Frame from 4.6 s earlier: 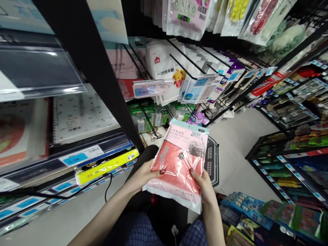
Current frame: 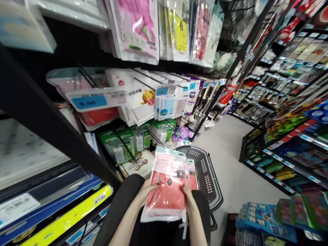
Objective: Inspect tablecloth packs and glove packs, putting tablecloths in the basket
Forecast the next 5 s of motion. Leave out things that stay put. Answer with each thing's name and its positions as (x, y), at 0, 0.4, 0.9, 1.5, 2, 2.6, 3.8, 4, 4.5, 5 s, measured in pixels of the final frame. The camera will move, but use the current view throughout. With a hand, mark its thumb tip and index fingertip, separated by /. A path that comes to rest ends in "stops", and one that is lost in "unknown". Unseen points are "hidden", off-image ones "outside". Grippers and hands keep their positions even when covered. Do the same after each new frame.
red disposable tablecloth pack: (166, 185) (166, 182) (165, 184) (165, 184) (165, 183) (174, 170) (168, 177) stops
left hand: (160, 183)/(161, 179) (163, 188)/(163, 180) (162, 189)/(163, 181) (162, 188)/(162, 181) (162, 188)/(162, 181) (168, 191)/(169, 176) (157, 188)/(164, 180) (157, 188)/(163, 179) (159, 181)/(161, 174) (160, 182)/(161, 173)
right hand: (183, 181)/(180, 179) (175, 187)/(174, 181) (174, 187)/(174, 183) (174, 187)/(173, 184) (174, 186)/(173, 183) (168, 187)/(175, 177) (177, 200)/(177, 190) stops

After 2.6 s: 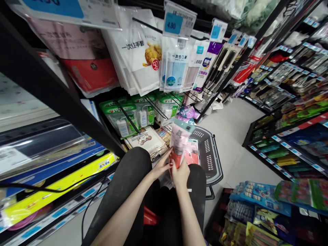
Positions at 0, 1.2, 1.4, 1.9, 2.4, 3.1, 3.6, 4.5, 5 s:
red disposable tablecloth pack: (179, 146) (173, 151) (173, 151) (173, 151) (174, 150) (173, 151) (173, 151) (174, 151) (179, 148)
left hand: (173, 164)/(173, 151) (161, 161)/(169, 154) (161, 160)/(168, 153) (163, 154)/(165, 149) (164, 155)/(166, 147) (169, 160)/(167, 144) (168, 160)/(166, 146) (169, 159)/(167, 147) (169, 168)/(172, 152)
right hand: (172, 161)/(180, 152) (181, 173)/(181, 165) (181, 173)/(181, 164) (181, 172)/(180, 164) (181, 172)/(180, 164) (180, 171)/(180, 164) (180, 170)/(179, 162) (179, 169)/(178, 163) (183, 166)/(183, 160)

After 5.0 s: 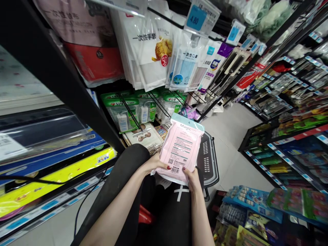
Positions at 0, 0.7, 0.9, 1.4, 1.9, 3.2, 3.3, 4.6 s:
red disposable tablecloth pack: (180, 149) (180, 149) (181, 149) (181, 149) (181, 149) (171, 169) stops
left hand: (170, 168)/(173, 153) (171, 168)/(173, 154) (171, 168)/(173, 154) (171, 167)/(173, 154) (171, 167)/(172, 155) (170, 160)/(170, 155) stops

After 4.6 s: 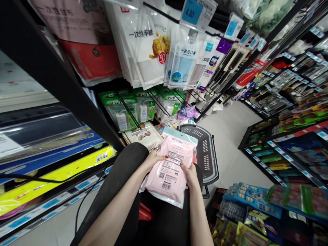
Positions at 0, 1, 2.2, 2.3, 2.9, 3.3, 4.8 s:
red disposable tablecloth pack: (171, 167) (171, 166) (173, 170) (180, 165) (170, 150) (171, 155) (172, 154)
left hand: (169, 158)/(169, 153) (167, 151)/(169, 151) (169, 154)/(164, 141) (173, 165)/(175, 152) (162, 154)/(164, 148) (167, 156)/(166, 145) (168, 159)/(168, 152)

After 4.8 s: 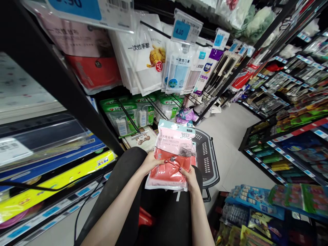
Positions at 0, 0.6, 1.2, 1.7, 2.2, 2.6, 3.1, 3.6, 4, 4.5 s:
red disposable tablecloth pack: (171, 156) (171, 157) (172, 165) (168, 171) (168, 172) (168, 171) (168, 171) (174, 164) (175, 156) (175, 152)
right hand: (180, 169)/(179, 162) (180, 169)/(179, 163) (189, 166)/(185, 165) (184, 168)/(182, 167) (183, 168)/(180, 167) (182, 168)/(179, 166) (181, 169)/(179, 167) (189, 163)/(186, 161) (192, 166)/(188, 160) (182, 168)/(182, 162)

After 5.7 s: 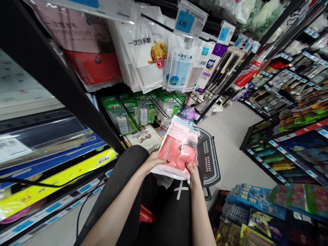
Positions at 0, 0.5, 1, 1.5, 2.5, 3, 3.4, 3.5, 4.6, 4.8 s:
red disposable tablecloth pack: (177, 149) (178, 149) (179, 148) (179, 148) (167, 168) (167, 170) (168, 170) (170, 168) (172, 152) (172, 153)
left hand: (168, 161)/(169, 154) (169, 166)/(171, 152) (169, 167)/(171, 153) (169, 168)/(171, 156) (166, 159)/(168, 150) (166, 159)/(168, 153) (168, 157)/(166, 144) (170, 161)/(172, 150) (165, 158)/(166, 149) (166, 158)/(167, 152)
right hand: (186, 163)/(186, 159) (182, 169)/(184, 161) (182, 169)/(184, 160) (182, 169)/(185, 160) (184, 166)/(183, 164) (182, 167)/(181, 163) (185, 164)/(184, 165) (187, 163)/(184, 164) (180, 165)/(179, 160) (179, 164)/(180, 159)

